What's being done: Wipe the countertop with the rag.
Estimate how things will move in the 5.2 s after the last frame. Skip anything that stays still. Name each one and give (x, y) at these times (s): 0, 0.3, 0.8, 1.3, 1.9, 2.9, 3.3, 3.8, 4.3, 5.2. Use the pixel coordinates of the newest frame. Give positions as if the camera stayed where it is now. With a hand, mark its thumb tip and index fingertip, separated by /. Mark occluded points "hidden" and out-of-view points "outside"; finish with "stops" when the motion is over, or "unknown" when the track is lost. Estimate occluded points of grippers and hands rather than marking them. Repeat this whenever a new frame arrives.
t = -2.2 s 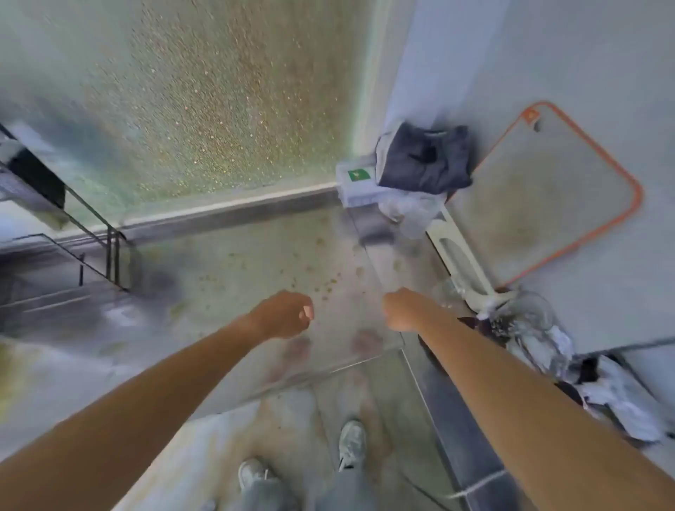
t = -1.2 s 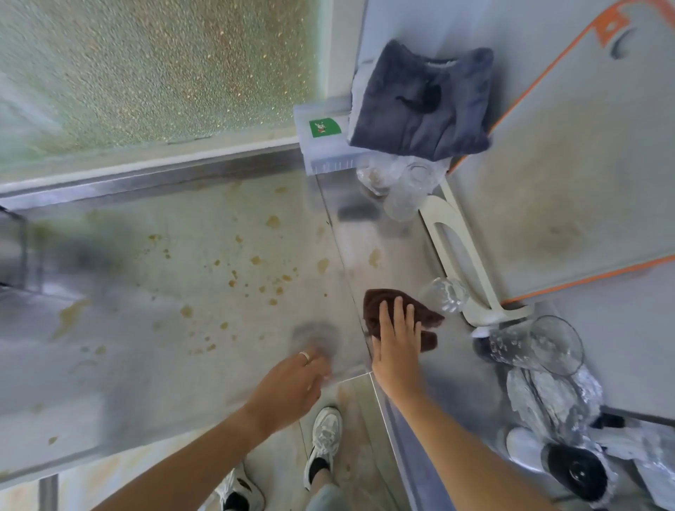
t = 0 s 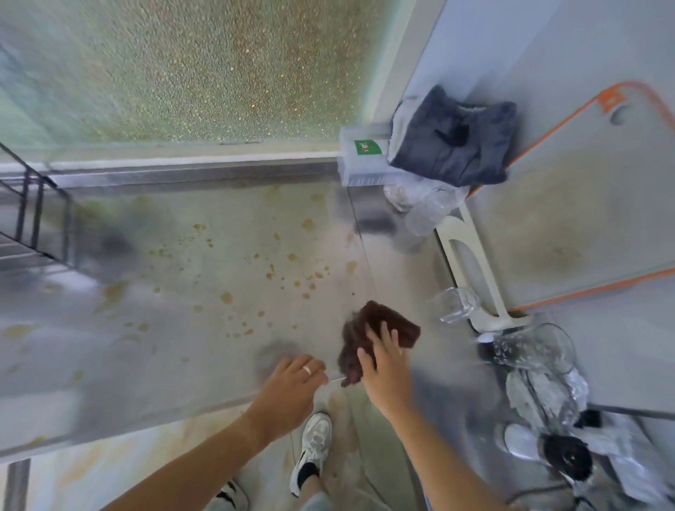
dark brown rag: (377, 333) (356, 291) (334, 202) (324, 284) (328, 228) (265, 232) (292, 275) (252, 204) (242, 326) (205, 218)
left hand: (304, 405)/(324, 392) (303, 386)/(314, 383) (311, 385)/(316, 377) (296, 399)/(310, 391) (302, 392)/(304, 395) (226, 401)/(227, 385) (211, 416)/(216, 388) (207, 416)/(214, 385) (206, 419)/(209, 384) (211, 411)/(211, 377)
right hand: (363, 349)/(367, 331) (333, 317)/(347, 290) (318, 216)/(328, 200) (315, 316)/(320, 299) (310, 241)/(326, 226) (259, 254)/(261, 233) (288, 310)/(301, 282) (244, 214)/(250, 196) (241, 359)/(245, 328) (201, 227)/(199, 213)

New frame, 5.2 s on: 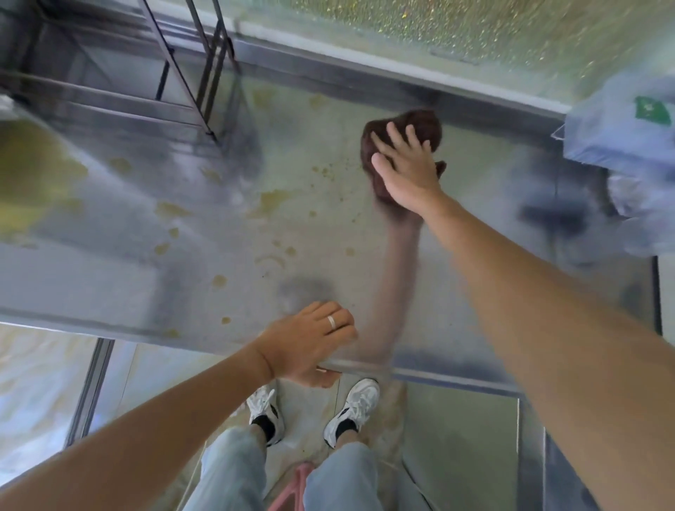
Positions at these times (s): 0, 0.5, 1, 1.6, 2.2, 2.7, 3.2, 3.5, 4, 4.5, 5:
dark brown rag: (402, 145) (373, 263) (368, 255) (362, 200) (367, 148) (364, 160) (276, 98) (292, 138) (302, 132) (343, 123) (329, 123)
left hand: (339, 371)/(348, 335) (339, 369)/(342, 340) (340, 376)/(341, 333) (316, 286)/(313, 285) (247, 155)/(253, 143) (249, 170)/(254, 136) (242, 145)/(245, 129) (231, 142)/(237, 135) (229, 152)/(238, 138) (235, 159)/(240, 139) (238, 149)/(242, 138)
right hand: (376, 155)/(373, 137) (354, 291)/(352, 256) (343, 290)/(345, 254) (334, 225)/(342, 195) (339, 159)/(350, 128) (338, 166)/(347, 144) (259, 114)/(248, 91) (290, 167)/(270, 147) (292, 156)/(287, 137) (333, 136)/(333, 120) (317, 145)/(318, 112)

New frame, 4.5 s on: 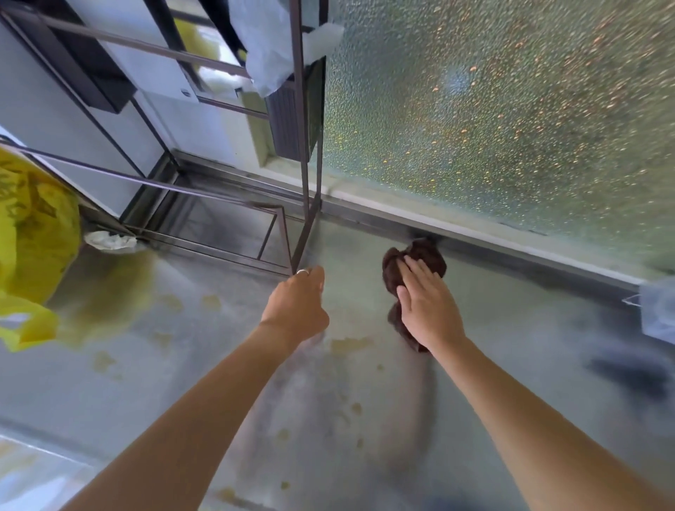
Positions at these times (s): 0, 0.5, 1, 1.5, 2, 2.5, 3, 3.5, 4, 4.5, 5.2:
dark brown rag: (413, 276) (399, 272) (446, 314) (433, 306) (424, 291) (353, 249) (493, 289) (450, 279) (359, 317) (320, 422) (340, 284)
left hand: (313, 307)/(319, 288) (316, 295)/(320, 284) (320, 299)/(321, 285) (318, 296)/(320, 282) (316, 297)/(321, 284) (324, 301)/(326, 281) (326, 296)/(330, 281) (320, 297)/(324, 284) (309, 311)/(314, 302) (288, 356)/(296, 344) (246, 352)/(253, 341)
right hand: (404, 290)/(403, 269) (386, 291)/(390, 262) (431, 333)/(427, 303) (414, 328)/(415, 297) (404, 300)/(408, 271) (326, 263)/(320, 236) (486, 293)/(484, 268) (430, 284)/(428, 262) (348, 330)/(334, 313) (299, 452)/(285, 422) (322, 288)/(325, 269)

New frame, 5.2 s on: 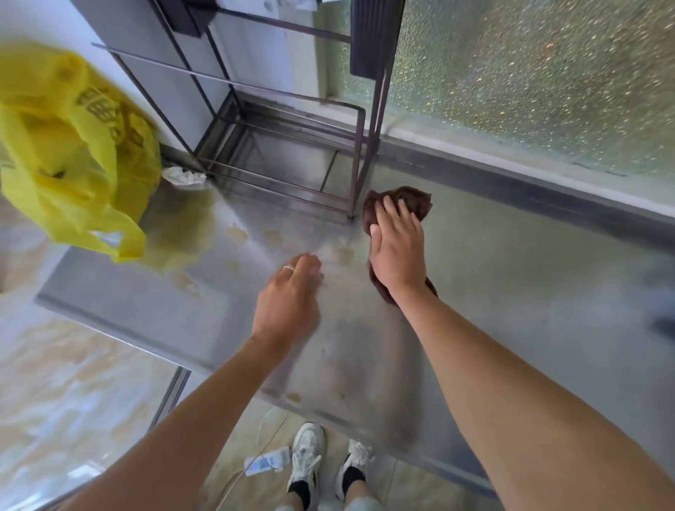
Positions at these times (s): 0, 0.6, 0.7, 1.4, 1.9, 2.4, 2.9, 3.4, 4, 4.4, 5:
dark brown rag: (397, 223) (313, 333) (316, 345) (351, 347) (309, 267) (231, 232) (189, 272) (212, 238) (206, 255) (196, 245) (215, 270)
left hand: (311, 276)/(316, 267) (244, 352)/(254, 331) (241, 354)/(253, 334) (240, 336)/(254, 321) (159, 295)/(170, 276) (145, 283)/(152, 272) (136, 287)/(146, 269) (142, 288)/(152, 272) (130, 291)/(118, 279) (134, 281)/(118, 275) (142, 303)/(140, 295)
right hand: (379, 226)/(381, 209) (298, 359)/(290, 332) (304, 373)/(296, 346) (311, 346)/(340, 331) (280, 265)/(306, 249) (211, 247)/(212, 226) (166, 307)/(162, 293) (187, 253)/(192, 229) (188, 275)/(192, 250) (181, 270)/(177, 250) (198, 287)/(203, 263)

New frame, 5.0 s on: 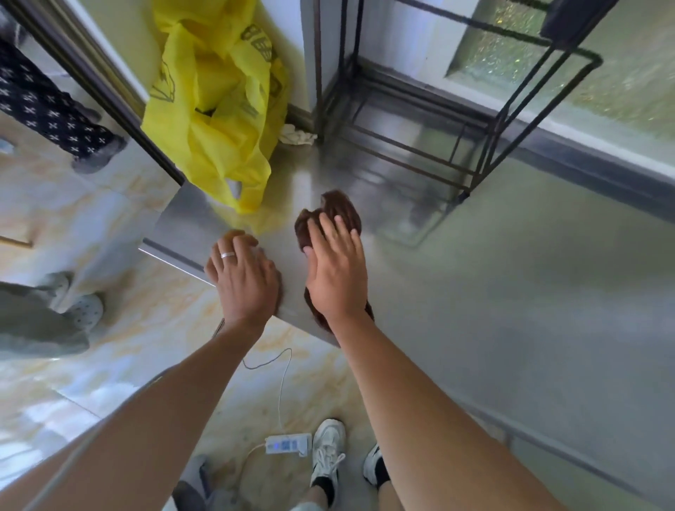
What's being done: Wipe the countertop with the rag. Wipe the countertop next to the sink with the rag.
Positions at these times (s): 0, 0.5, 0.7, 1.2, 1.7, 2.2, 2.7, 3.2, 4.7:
dark brown rag: (329, 232) (516, 294) (570, 325) outside outside outside (650, 493) outside outside
left hand: (261, 257)/(253, 249) (424, 320)/(426, 304) (481, 347)/(487, 332) (612, 405)/(624, 394) (670, 430)/(668, 416) (661, 410)/(654, 396) outside outside outside
right hand: (313, 247)/(316, 224) (502, 298)/(507, 275) (558, 329)/(562, 306) outside outside outside (656, 454)/(636, 455) outside outside

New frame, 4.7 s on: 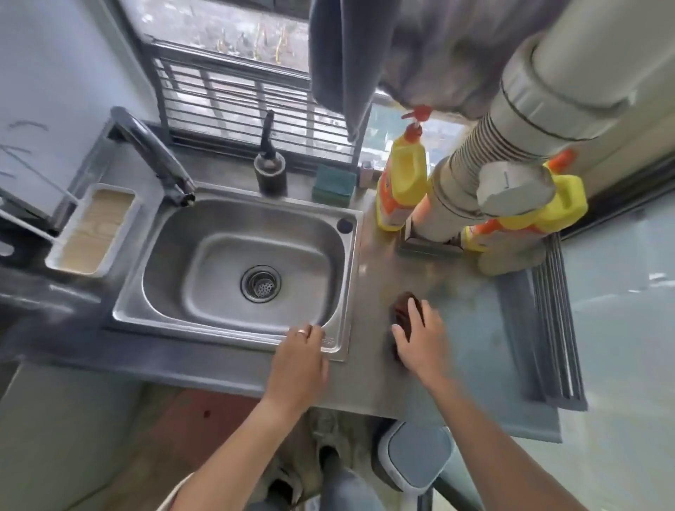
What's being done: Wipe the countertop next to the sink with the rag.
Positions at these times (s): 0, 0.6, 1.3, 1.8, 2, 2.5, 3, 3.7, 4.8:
dark brown rag: (406, 316) (367, 283) (385, 269) (498, 296) (444, 276) (458, 272) (458, 274) (497, 350) (449, 285)
left hand: (316, 359)/(322, 344) (318, 337)/(318, 322) (336, 320)/(331, 310) (370, 321)/(362, 317) (371, 322)/(362, 317) (370, 324)/(361, 320) (367, 325)/(362, 319) (366, 349)/(356, 338) (369, 346)/(356, 338)
right hand: (398, 326)/(412, 305) (357, 298)/(365, 276) (379, 287)/(388, 268) (494, 308)/(501, 294) (439, 295)/(445, 275) (448, 283)/(463, 271) (456, 287)/(462, 273) (498, 368)/(506, 345) (442, 290)/(446, 276)

